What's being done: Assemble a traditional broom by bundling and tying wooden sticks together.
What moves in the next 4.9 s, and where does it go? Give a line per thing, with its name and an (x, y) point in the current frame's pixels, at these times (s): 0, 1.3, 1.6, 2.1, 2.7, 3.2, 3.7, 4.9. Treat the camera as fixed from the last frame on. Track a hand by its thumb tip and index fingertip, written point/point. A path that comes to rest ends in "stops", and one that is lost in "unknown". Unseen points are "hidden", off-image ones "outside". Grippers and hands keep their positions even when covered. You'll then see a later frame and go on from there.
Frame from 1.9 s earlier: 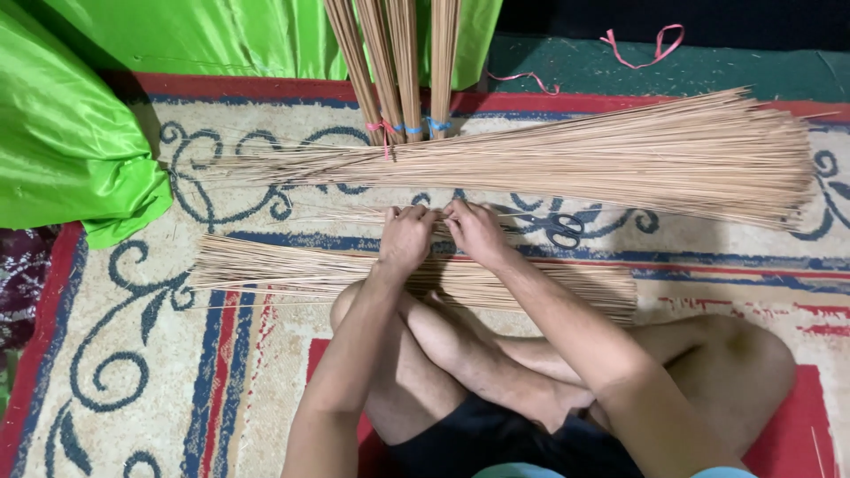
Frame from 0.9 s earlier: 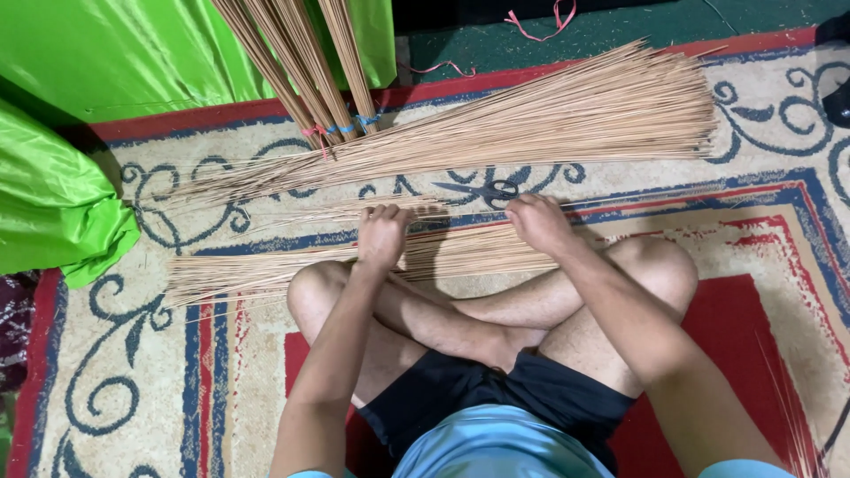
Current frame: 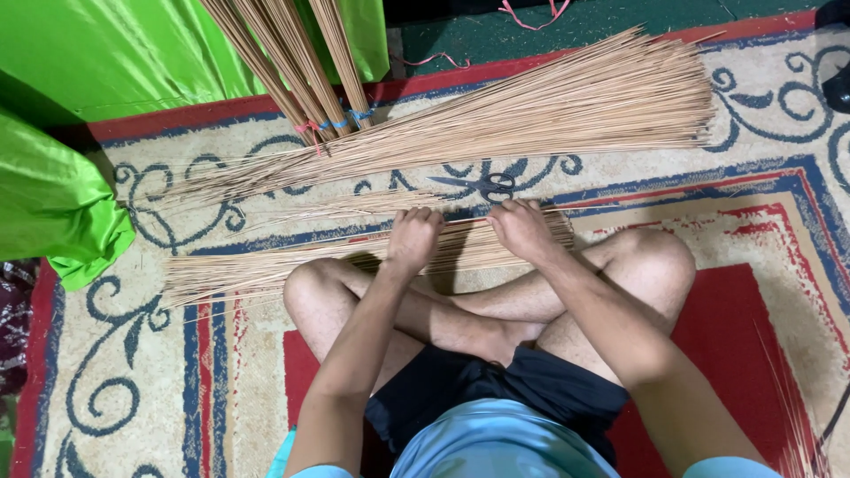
thin wooden stick: (452, 223) (372, 230) (371, 230) (380, 229) (384, 232) (384, 231) (382, 228) (375, 228)
left hand: (444, 230)/(438, 226) (400, 240)/(420, 223) (400, 242)/(418, 227) (422, 230)/(429, 229) (425, 242)/(421, 241) (423, 244)/(422, 237) (418, 235)/(415, 232) (406, 240)/(406, 231)
right hand: (491, 224)/(492, 223) (557, 219)/(567, 229) (556, 218)/(566, 227) (565, 220)/(574, 217) (570, 208)/(578, 210) (568, 208)/(576, 211) (569, 207)/(575, 211) (544, 212)/(542, 203)

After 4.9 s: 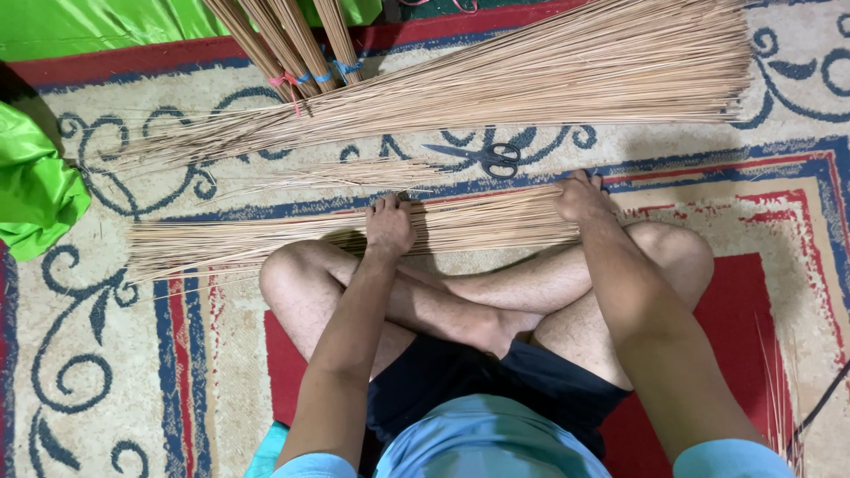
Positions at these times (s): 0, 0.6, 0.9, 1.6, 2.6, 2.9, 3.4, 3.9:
thin wooden stick: hidden hidden hidden (414, 159) (449, 228) (446, 238) (456, 250) (450, 255)
left hand: (406, 223)/(405, 212) (405, 212)/(401, 207) (371, 182)/(367, 180) (375, 164)/(377, 163) (393, 239)/(393, 237) (379, 247)/(379, 244) (453, 259)/(449, 259) (460, 268)/(455, 267)
right hand: (555, 198)/(553, 187) (543, 187)/(539, 177) (466, 178)/(464, 172) (444, 181)/(444, 173) (467, 231)/(471, 229) (522, 236)/(527, 235) (502, 259)/(503, 255) (495, 265)/(497, 261)

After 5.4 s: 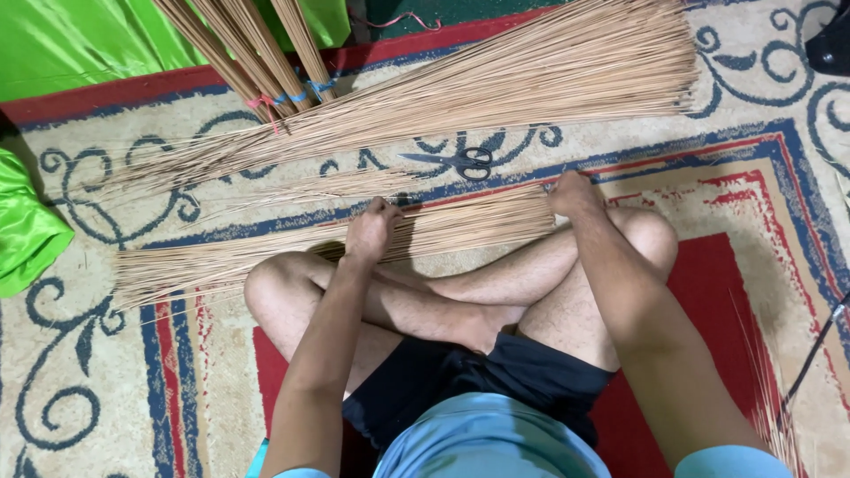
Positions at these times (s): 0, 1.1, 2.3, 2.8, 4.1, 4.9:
few long thin wooden sticks: hidden hidden hidden (402, 166) (422, 190) (456, 228)
left hand: (403, 220)/(403, 218) (405, 231)/(399, 225) (388, 203)/(385, 200) (384, 184)/(380, 182) (396, 201)/(398, 196) (457, 234)/(452, 235)
right hand: (549, 197)/(551, 201) (550, 179)/(559, 192) (485, 193)/(487, 189) (419, 177)/(421, 174) (412, 199)/(410, 194) (469, 235)/(467, 233)

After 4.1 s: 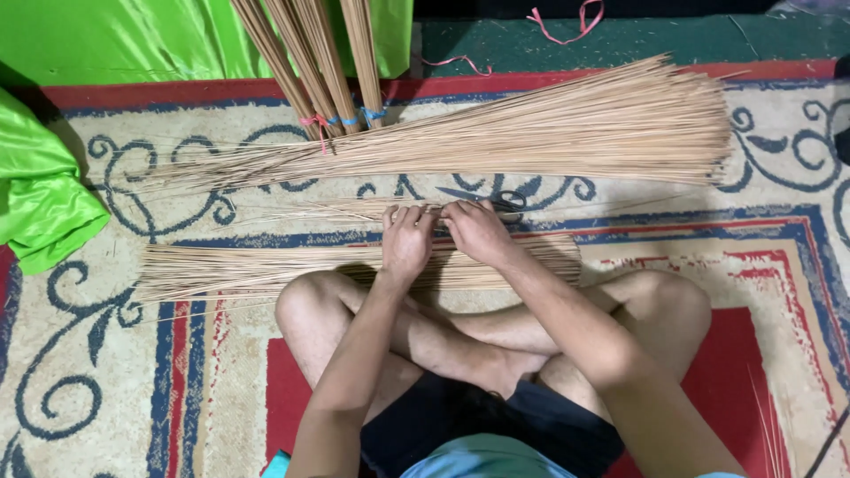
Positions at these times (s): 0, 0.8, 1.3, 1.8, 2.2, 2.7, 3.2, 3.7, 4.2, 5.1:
few long thin wooden sticks: (458, 216) (488, 258) (469, 257) (458, 258) (394, 259) (404, 255) (406, 252) (406, 245) (407, 244) (381, 230)
left hand: (431, 224)/(434, 219) (489, 265)/(484, 265) (425, 261)/(418, 259) (474, 266)/(470, 265) (463, 261)/(456, 257) (458, 259)/(453, 257) (452, 259)/(448, 256) (450, 257)/(447, 255) (452, 259)/(446, 256) (454, 246)/(440, 241)
right hand: (448, 223)/(446, 218) (500, 267)/(498, 264) (561, 263)/(558, 260) (547, 269)/(544, 266) (583, 257)/(580, 259) (602, 253)/(600, 256) (593, 258)/(591, 261) (589, 262)/(587, 261) (587, 264)/(587, 261) (600, 249)/(593, 243)

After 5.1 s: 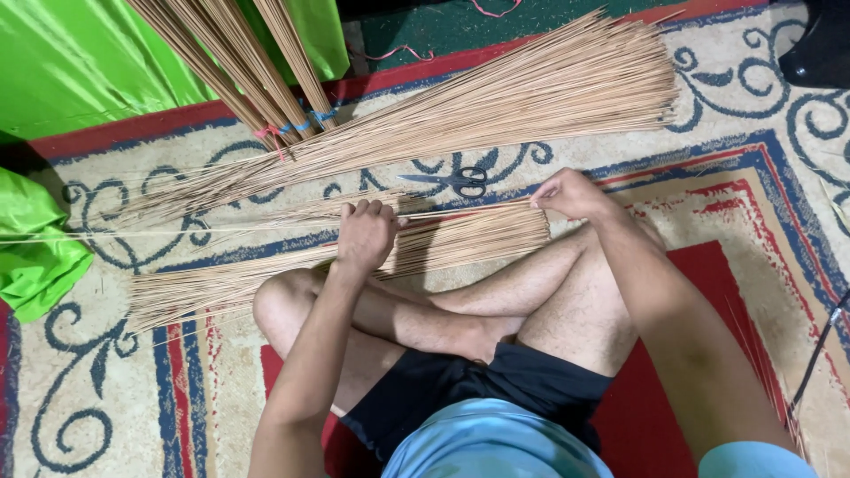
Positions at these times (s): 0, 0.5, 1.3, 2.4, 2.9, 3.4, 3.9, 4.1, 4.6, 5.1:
few long thin wooden sticks: (325, 223) (349, 246) (350, 248) (428, 225) (437, 221) (446, 222) (489, 220) (532, 214) (562, 222) (560, 230)
left hand: (400, 227)/(386, 225) (394, 232)/(392, 239) (396, 232)/(397, 241) (419, 235)/(419, 239) (395, 234)/(395, 238) (399, 240)/(398, 243) (422, 238)/(425, 239) (403, 243)/(404, 243) (399, 241)/(400, 241) (396, 216)/(398, 201)
right hand: (539, 206)/(533, 202) (534, 189)/(545, 172) (535, 186)/(564, 161) (448, 233)/(442, 234) (481, 223)/(476, 223) (485, 226)/(477, 225) (442, 237)/(435, 234) (474, 230)/(468, 229) (446, 234)/(439, 235) (451, 221)/(446, 228)

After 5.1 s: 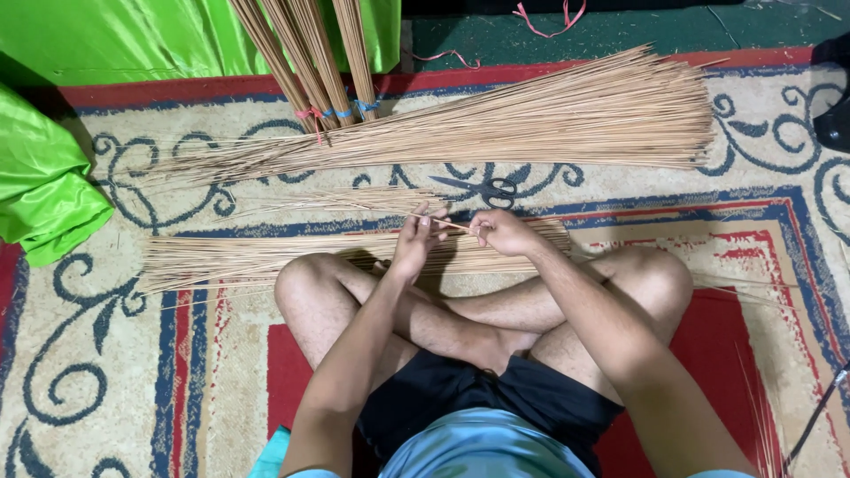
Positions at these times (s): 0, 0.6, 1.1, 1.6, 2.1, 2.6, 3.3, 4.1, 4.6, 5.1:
black-handled scissors: (483, 190) (483, 190) (489, 186) (448, 199) (436, 202) (429, 205) (480, 182) (497, 181) stops
few long thin wooden sticks: (584, 255) (570, 250) (551, 246) (557, 257) (548, 260) (546, 260) (549, 256) (584, 248) (612, 222) (585, 223)
left hand: (423, 218)/(425, 203) (413, 216)/(418, 206) (418, 217)/(423, 208) (429, 220)/(435, 213) (431, 221)/(438, 214) (429, 226)/(437, 218) (424, 223)/(431, 216) (396, 211)/(402, 204) (455, 222)/(455, 217) (407, 225)/(402, 226)
right hand: (477, 231)/(471, 237) (495, 204)/(493, 198) (505, 207)/(514, 195) (472, 216)/(484, 203) (449, 218)/(461, 196) (449, 208)/(451, 195) (503, 195)/(509, 184) (504, 233)/(498, 242) (474, 226)/(467, 228) (528, 227)/(524, 230)

